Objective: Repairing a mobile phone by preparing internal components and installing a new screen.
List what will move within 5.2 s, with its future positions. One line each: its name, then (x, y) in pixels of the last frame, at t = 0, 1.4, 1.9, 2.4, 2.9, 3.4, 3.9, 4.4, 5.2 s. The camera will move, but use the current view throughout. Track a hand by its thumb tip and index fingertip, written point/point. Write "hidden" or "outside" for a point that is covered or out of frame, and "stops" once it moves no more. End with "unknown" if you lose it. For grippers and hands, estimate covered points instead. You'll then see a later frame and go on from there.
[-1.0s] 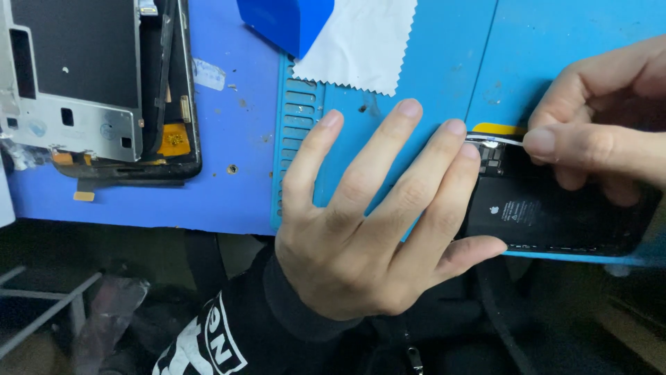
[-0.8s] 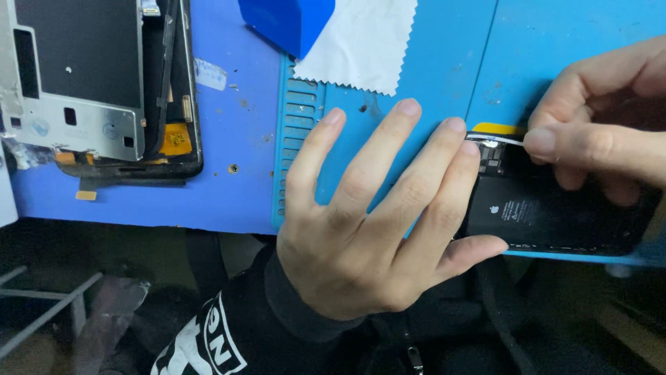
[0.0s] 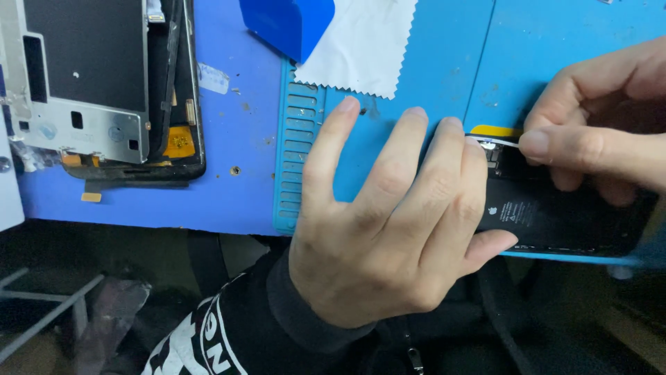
left hand: (482, 229)/(457, 155) (500, 223)/(455, 159) (499, 221)/(457, 160) (487, 218)/(461, 167) (485, 216)/(459, 167) (487, 236)/(477, 170) (495, 131)/(488, 126) (522, 120)/(503, 119) (515, 135)/(494, 154)
right hand: (529, 145)/(546, 141) (523, 145)/(548, 153) (522, 147)/(550, 154) (504, 144)/(545, 157) (516, 145)/(542, 151) (509, 146)/(537, 153) (509, 142)/(524, 147) (506, 144)/(510, 130) (527, 154)/(522, 123)

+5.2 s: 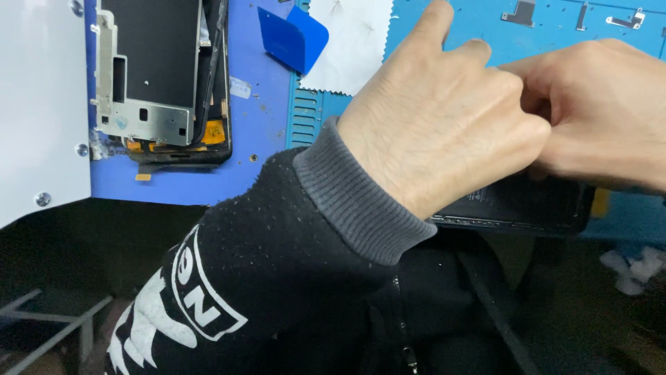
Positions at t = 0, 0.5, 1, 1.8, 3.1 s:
left hand: (488, 118)/(473, 136) (478, 117)/(452, 139) (474, 117)/(451, 140) (473, 130)/(453, 138) (475, 128)/(446, 137)
right hand: (510, 145)/(504, 120) (523, 138)/(514, 125) (547, 154)/(552, 121) (554, 152)/(569, 151) (544, 157)/(562, 150)

